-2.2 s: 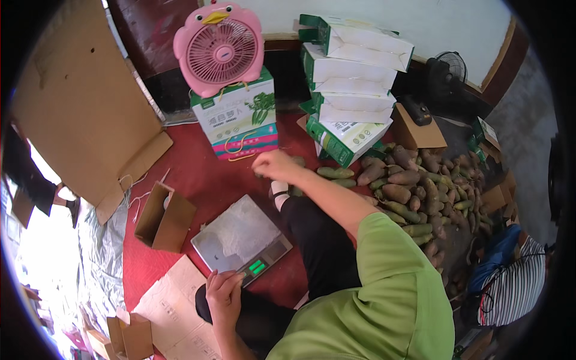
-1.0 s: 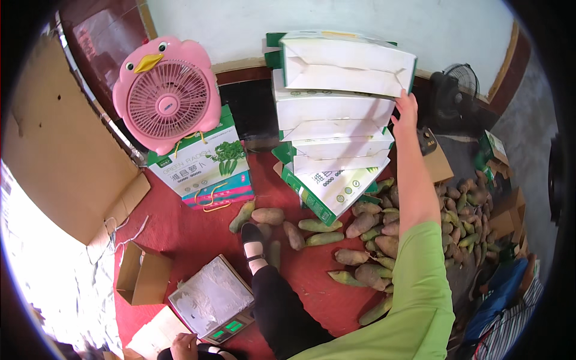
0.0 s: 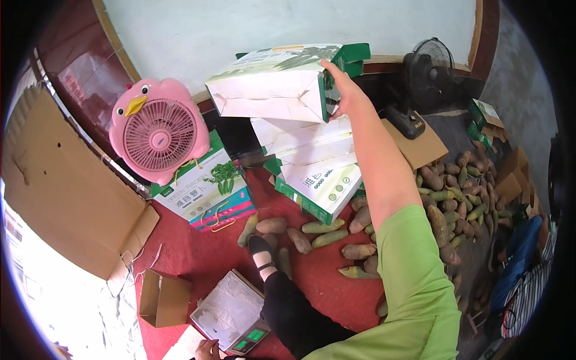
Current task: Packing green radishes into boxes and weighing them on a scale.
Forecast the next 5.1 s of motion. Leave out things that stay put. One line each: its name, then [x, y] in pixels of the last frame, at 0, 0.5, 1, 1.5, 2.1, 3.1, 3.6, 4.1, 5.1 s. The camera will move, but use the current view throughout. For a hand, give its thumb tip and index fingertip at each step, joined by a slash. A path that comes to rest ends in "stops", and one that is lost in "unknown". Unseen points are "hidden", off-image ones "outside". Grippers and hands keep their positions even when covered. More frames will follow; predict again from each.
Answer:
green and white radish gift box: [277, 83] [291, 93] [228, 182] [178, 303] [208, 309] [204, 309] [203, 315] [205, 318] [200, 325]
plump brownish radish: [372, 265] [372, 265] [372, 265] [372, 265] [372, 265] [372, 265] [372, 265] [363, 266] [180, 327]
left hand: [216, 344]/[215, 342] [213, 346]/[214, 343] [158, 331]/[164, 314] [166, 358]/[169, 349] [184, 355]/[185, 350] [190, 358]/[190, 349] outside/[192, 354] outside/[196, 354] outside/[204, 354]
right hand: [322, 58]/[344, 75] [367, 100]/[354, 102] [365, 201]/[340, 181] [247, 311]/[219, 276] [245, 288]/[239, 280] [378, 280]/[378, 271] [377, 273]/[384, 249] [367, 273]/[377, 252] [196, 330]/[176, 311]

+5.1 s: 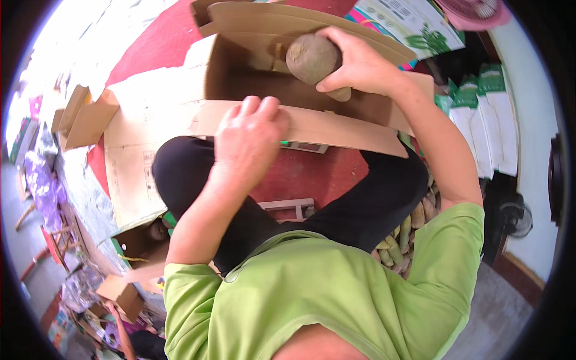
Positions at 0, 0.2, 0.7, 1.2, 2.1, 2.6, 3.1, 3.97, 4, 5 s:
green and white radish gift box: [301, 81] [296, 84] [302, 73] [293, 84] [364, 93] [374, 92] [373, 89] [361, 85] [360, 84] [340, 91]
plump brownish radish: [315, 61] [282, 73] [266, 91] hidden hidden hidden hidden hidden hidden hidden
pointed green radish: [380, 196] [380, 196] [380, 196] [380, 196] [380, 196] [379, 195] [367, 200] [429, 168] [437, 167] [342, 103]
left hand: [270, 128]/[277, 117] [296, 134]/[291, 126] [365, 152]/[353, 133] [346, 145]/[338, 132] [308, 133]/[333, 116] [309, 130]/[335, 113] [306, 126]/[334, 111] [313, 132]/[334, 116] [317, 132]/[335, 118] [312, 140]/[329, 122]
right hand: [324, 86]/[315, 40] [297, 91]/[286, 54] [275, 108]/[270, 76] [307, 69]/[288, 47] [363, 201]/[366, 197] [373, 198]/[383, 188] [365, 201]/[369, 194] [422, 170]/[435, 162] [433, 169]/[446, 160] [333, 86]/[328, 58]

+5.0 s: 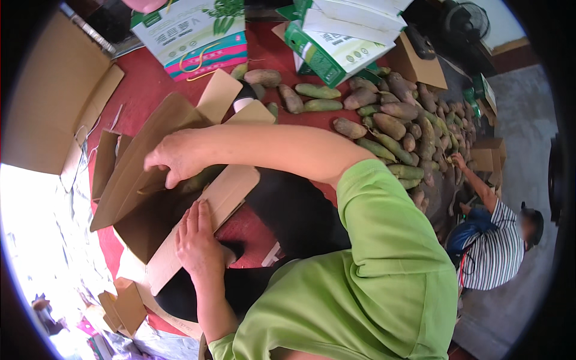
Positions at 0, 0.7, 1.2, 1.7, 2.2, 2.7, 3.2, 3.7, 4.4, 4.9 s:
green and white radish gift box: [176, 184] [176, 173] [171, 176] [172, 175] [174, 181] [169, 190] [171, 188] [172, 183] stops
smooth green radish: [377, 189] [377, 189] [377, 189] [371, 197] [359, 173] [243, 136] [176, 193] stops
brownish radish: [378, 212] [378, 212] [378, 212] [378, 212] [378, 212] [378, 212] [378, 212] [378, 212] [377, 212] [365, 204]
left hand: [205, 225]/[201, 202] [193, 226]/[195, 200] [168, 261]/[164, 235] [174, 263]/[170, 233] [180, 255]/[172, 231] [181, 246]/[175, 229] [181, 245]/[176, 228] [190, 276]/[186, 273] [186, 281]/[181, 290] [163, 279]/[157, 278]
right hand: [172, 184]/[153, 171] [352, 188]/[351, 183] [379, 184]/[375, 176] [381, 195]/[377, 185] [372, 181]/[371, 164] [292, 137]/[272, 99] [170, 184]/[155, 171] [341, 125]/[337, 119] [370, 219]/[365, 208] [368, 210]/[367, 192]

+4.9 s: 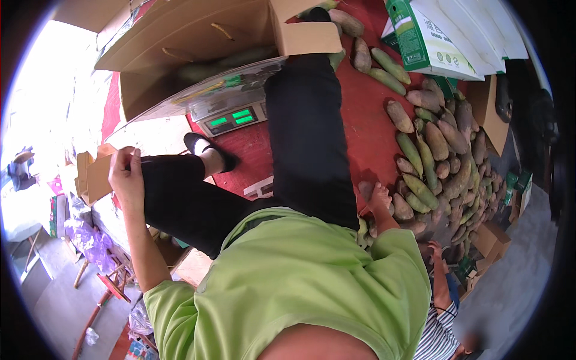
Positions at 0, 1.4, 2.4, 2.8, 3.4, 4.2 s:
green and white radish gift box: [198, 58] [193, 72] [191, 74] [190, 75] [198, 71] [210, 56]
smooth green radish: [198, 71] [198, 71] [176, 92] [204, 70] stops
brownish radish: [371, 195] [184, 57] hidden hidden hidden hidden
left hand: [139, 152]/[134, 149] [162, 141]/[160, 130] [165, 137]/[161, 130] [164, 134]/[161, 131] [153, 131]/[156, 122] [143, 123]/[143, 115]
right hand: [369, 203]/[378, 187] [245, 64]/[219, 39] [185, 97]/[180, 83] [163, 93]/[160, 89] outside [362, 206]/[365, 203]

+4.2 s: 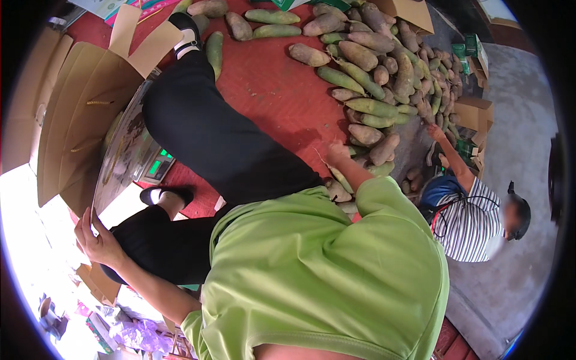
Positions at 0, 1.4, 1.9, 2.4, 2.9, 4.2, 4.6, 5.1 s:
green and white radish gift box: [104, 126] [96, 151] [95, 156] [101, 161] [104, 155] [104, 156] [97, 161] [94, 163]
long brownish radish: [384, 148] [328, 56] [104, 73] [136, 89] stops
long green radish: [379, 170] hidden hidden hidden hidden [386, 164] [365, 118] [49, 140]
left hand: [91, 215]/[87, 209] [100, 212]/[94, 208] [98, 209]/[94, 205] [98, 206]/[95, 203] [99, 206]/[95, 201] [99, 209]/[95, 204] stops
right hand: [329, 155]/[330, 151] [320, 76]/[330, 48] [94, 111]/[61, 95] [167, 43]/[158, 23] [356, 134]/[371, 122] [384, 151]/[386, 149] [400, 103]/[393, 94] outside

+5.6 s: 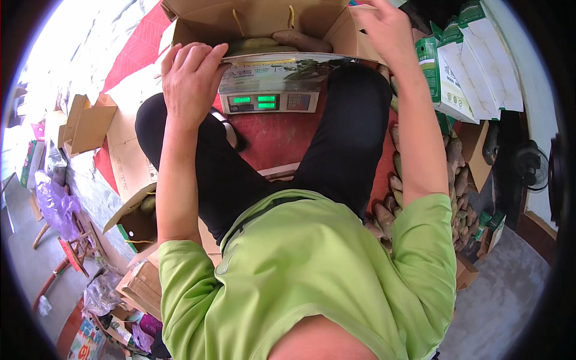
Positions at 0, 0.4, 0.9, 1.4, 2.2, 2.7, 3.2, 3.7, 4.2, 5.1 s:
green and white radish gift box: [265, 43] [269, 44] [269, 44] [277, 29] [244, 30] [201, 32] [128, 97] [138, 187] [135, 182] [140, 187]
left hand: [224, 65]/[226, 45] [223, 63]/[222, 37] [225, 61]/[222, 35] [229, 69]/[230, 38] [236, 60]/[239, 60] [184, 62]/[188, 61] [95, 154]/[96, 153] [113, 227]/[115, 226] [127, 238]/[105, 232] [124, 231]/[126, 223]
right hand: [365, 10]/[355, 1] [413, 61]/[411, 51] [410, 62]/[409, 53] [388, 22]/[398, 4] outside outside [121, 40]/[123, 31] [117, 159]/[118, 158] [159, 204]/[151, 191] [159, 210]/[161, 208]

